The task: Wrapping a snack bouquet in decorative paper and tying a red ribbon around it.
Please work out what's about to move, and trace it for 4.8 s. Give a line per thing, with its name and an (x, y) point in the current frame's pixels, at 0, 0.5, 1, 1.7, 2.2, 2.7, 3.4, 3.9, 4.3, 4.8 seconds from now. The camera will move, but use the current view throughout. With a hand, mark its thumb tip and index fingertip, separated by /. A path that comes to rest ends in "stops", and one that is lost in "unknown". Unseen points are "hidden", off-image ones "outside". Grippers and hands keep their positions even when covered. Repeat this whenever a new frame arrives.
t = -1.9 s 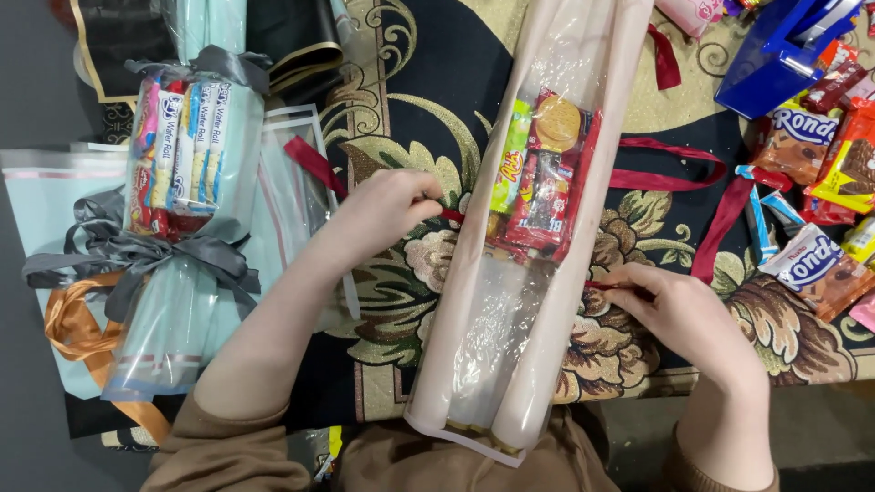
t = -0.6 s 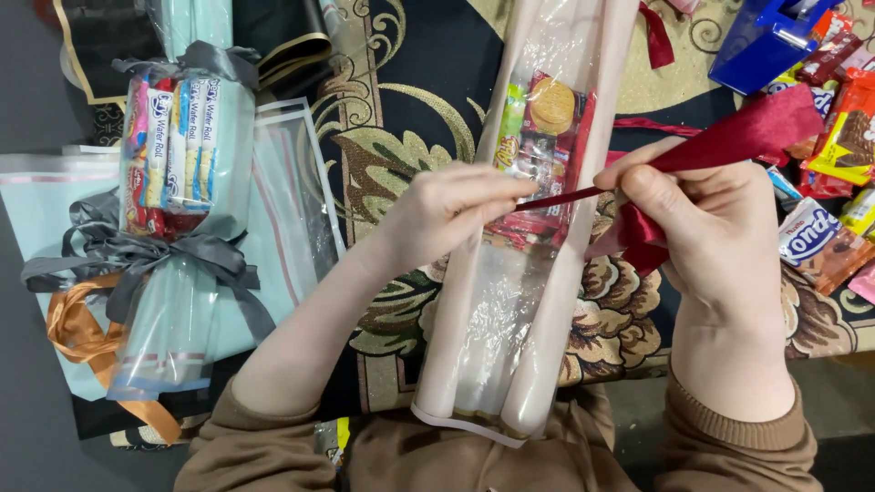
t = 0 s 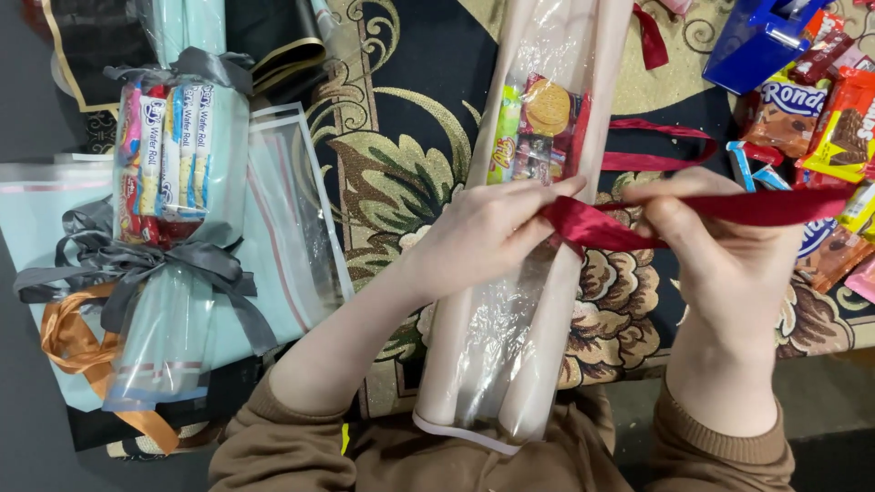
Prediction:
red satin ribbon: (602, 225) (565, 261) (580, 277) (569, 278) (547, 237) (537, 242) (530, 245) (532, 245) (531, 247) (532, 255)
left hand: (555, 223)/(567, 206) (568, 236)/(585, 250) (590, 250)/(607, 259) (583, 247)/(585, 261) (487, 221)/(514, 244) (471, 249)/(490, 227) (463, 251)/(474, 232) (479, 248)/(475, 246) (474, 252)/(471, 253) (479, 261)/(482, 256)
right hand: (647, 209)/(631, 195) (580, 261)/(588, 237) (598, 233)/(589, 234) (581, 253)/(558, 243) (651, 230)/(646, 218) (602, 250)/(603, 230) (602, 271)/(603, 262) (595, 271)/(596, 265) (596, 275)/(599, 269) (594, 279)/(593, 271)

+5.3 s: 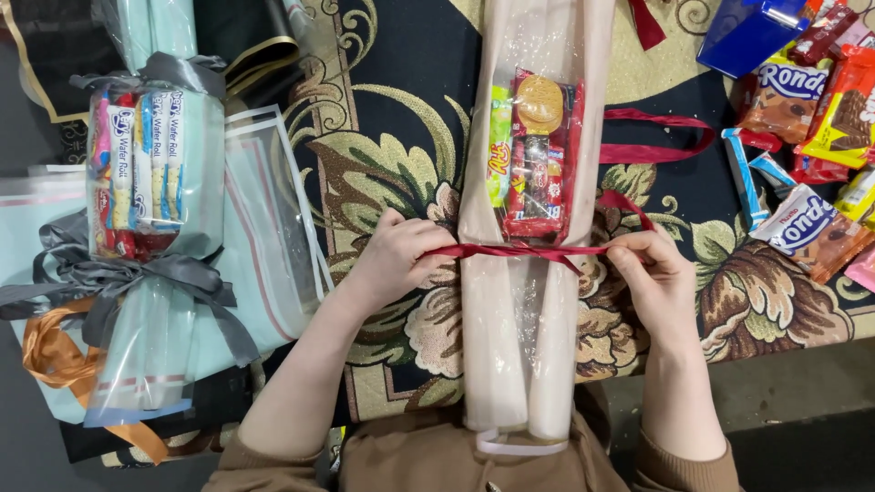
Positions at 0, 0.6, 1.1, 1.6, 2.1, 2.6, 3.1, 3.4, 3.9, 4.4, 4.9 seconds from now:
left hand: (455, 255)/(456, 253) (420, 263)/(427, 255) (457, 258)/(463, 207) (453, 253)/(469, 206) (447, 247)/(472, 214) (462, 238)/(468, 233) (435, 246)/(428, 261) (403, 244)/(405, 262) (400, 243)/(397, 251) (405, 248)/(406, 248) (444, 244)/(469, 228)
right hand: (609, 253)/(608, 250) (641, 267)/(643, 267) (598, 278)/(613, 262) (582, 266)/(596, 241) (606, 256)/(607, 224) (610, 243)/(610, 240) (623, 256)/(621, 246) (655, 256)/(652, 254) (645, 250)/(649, 236) (596, 247)/(623, 251) (581, 258)/(588, 253)

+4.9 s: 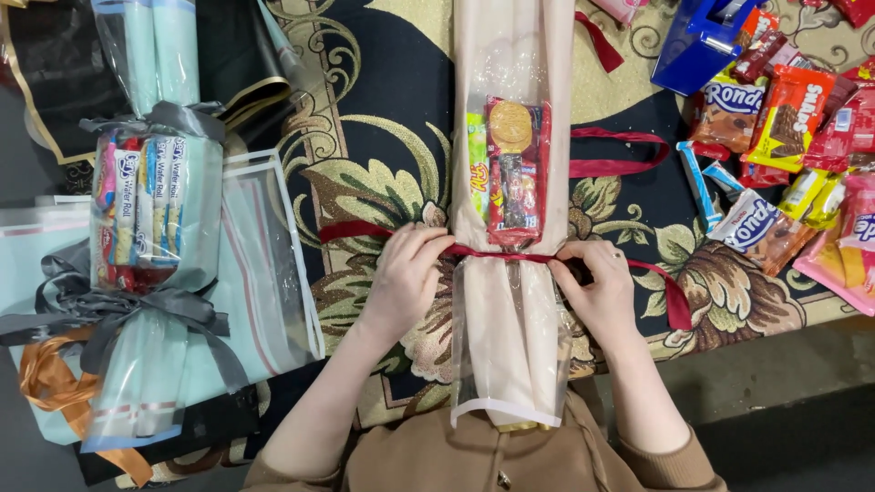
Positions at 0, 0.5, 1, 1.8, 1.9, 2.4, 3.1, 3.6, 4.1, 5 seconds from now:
red satin ribbon: (506, 256) (506, 256) (508, 257) (507, 256) (507, 258) (529, 260) (530, 260) (529, 261) (524, 257) (518, 259)
left hand: (430, 257)/(452, 241) (449, 256)/(452, 261) (438, 256)/(439, 267) (445, 261)/(434, 276) (452, 260)/(447, 273) (511, 259)/(523, 266) (524, 256)/(536, 254) (522, 261)/(534, 251) (524, 251)/(529, 259) (515, 236)/(519, 249)
right hand: (554, 263)/(560, 259) (567, 255)/(561, 255) (575, 258)/(573, 267) (611, 243)/(592, 261) (596, 234)/(579, 253) (566, 248)/(554, 254) (534, 262)/(533, 256) (532, 258)/(535, 257) (530, 258)/(530, 244) (536, 270)/(534, 268)

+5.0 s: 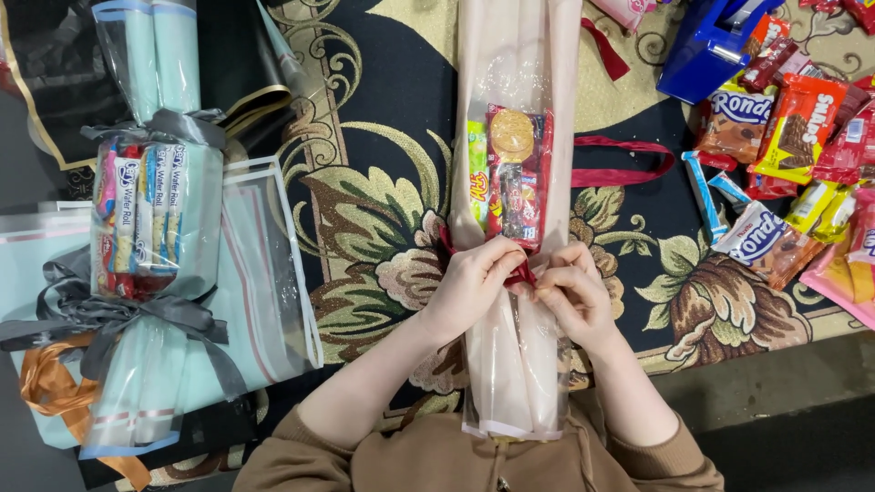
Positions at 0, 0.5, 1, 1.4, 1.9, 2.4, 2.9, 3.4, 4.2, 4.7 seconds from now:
snack bouquet in pale pink paper and cellophane: (511, 164) (511, 164) (511, 164) (511, 164) (511, 164) (511, 164) (511, 164) (553, 128) (610, 162) (595, 202)
red satin ribbon: (521, 273) (532, 279) (527, 271) (526, 268) (518, 268) (515, 267) (515, 272) (577, 259) (821, 185) (647, 56)
left hand: (518, 252)/(522, 264) (526, 283)/(532, 281) (517, 273)/(523, 268) (496, 266)/(493, 269) (480, 272)/(473, 267) (476, 263)/(466, 262) (449, 226)/(441, 213) (493, 195)/(488, 175) (580, 272)/(592, 234) (495, 186)/(517, 170)
right hand: (539, 286)/(537, 284) (531, 274)/(526, 256) (538, 270)/(536, 266) (571, 262)/(570, 262) (558, 277)/(561, 255) (564, 270)/(565, 263) (579, 237)/(576, 228) (616, 212)/(631, 181) (711, 250)/(675, 196) (731, 143)/(681, 101)

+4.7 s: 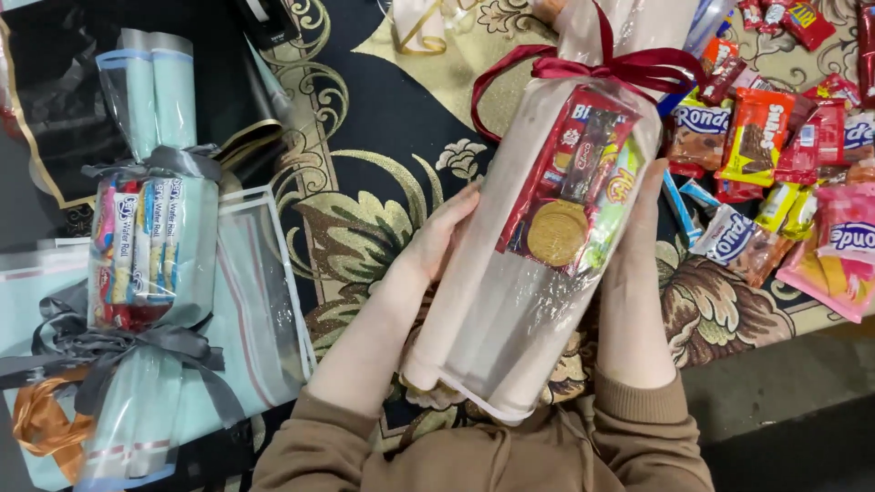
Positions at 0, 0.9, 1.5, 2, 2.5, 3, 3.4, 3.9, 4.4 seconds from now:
snack bouquet in pale pink paper and cellophane: (567, 202) (515, 224) (516, 243) (524, 233) (584, 189) (584, 192) (534, 162) (510, 151) (520, 159)
red satin ribbon: (602, 68) (518, 98) (510, 114) (519, 109) (601, 63) (604, 65) (547, 36) (500, 24) (521, 29)
left hand: (476, 196)/(495, 180) (455, 156)/(480, 169) (441, 156)/(480, 164) (449, 159)/(480, 171) (489, 212)/(511, 166) (503, 236)/(513, 169) (471, 182)/(476, 142) (448, 176)/(444, 131) (458, 185)/(457, 141)
right hand: (681, 138)/(636, 106) (591, 152)/(542, 175) (591, 161)/(529, 178) (591, 156)/(526, 166) (605, 166)/(552, 158) (626, 160)/(565, 143) (622, 166)/(574, 144) (547, 199)/(555, 160) (601, 172)/(560, 142)

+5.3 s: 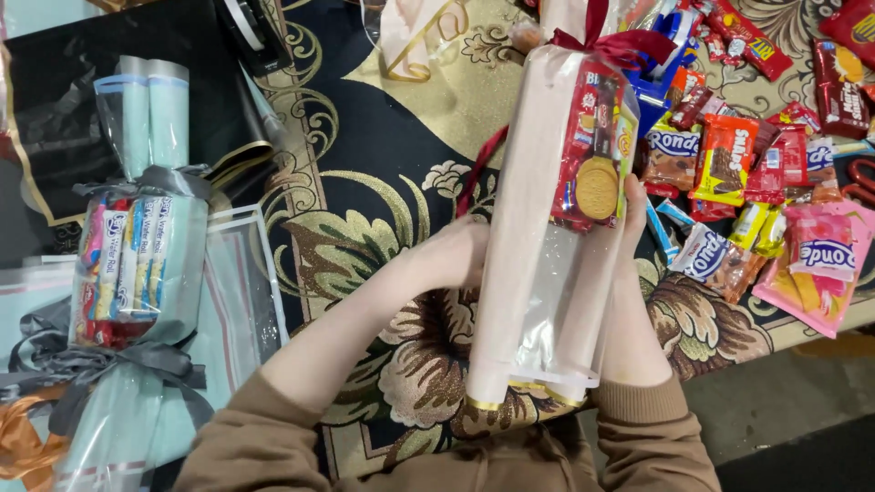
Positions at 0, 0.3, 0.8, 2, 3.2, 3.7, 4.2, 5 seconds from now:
snack bouquet in pale pink paper and cellophane: (577, 161) (613, 168) (593, 171) (431, 239) (401, 226) stops
red satin ribbon: (595, 46) (639, 36) (608, 46) (416, 138) (399, 161) stops
red satin ribbon: (472, 184) (406, 191) (391, 196) (512, 331) (448, 310) (428, 286) (404, 309) (416, 295)
left hand: (498, 264)/(491, 263) (366, 271)/(373, 274) (493, 232)/(497, 198) (398, 211)/(401, 231) (419, 232)/(444, 199) (461, 256)/(479, 267) (445, 267)/(470, 256) (366, 286)/(389, 268)
right hand: (640, 170)/(605, 152) (646, 172)/(612, 151) (656, 181)/(632, 159) (505, 358)/(501, 328) (516, 288)/(511, 274) (498, 250)/(497, 236) (487, 247)/(468, 243) (553, 256)/(554, 258)

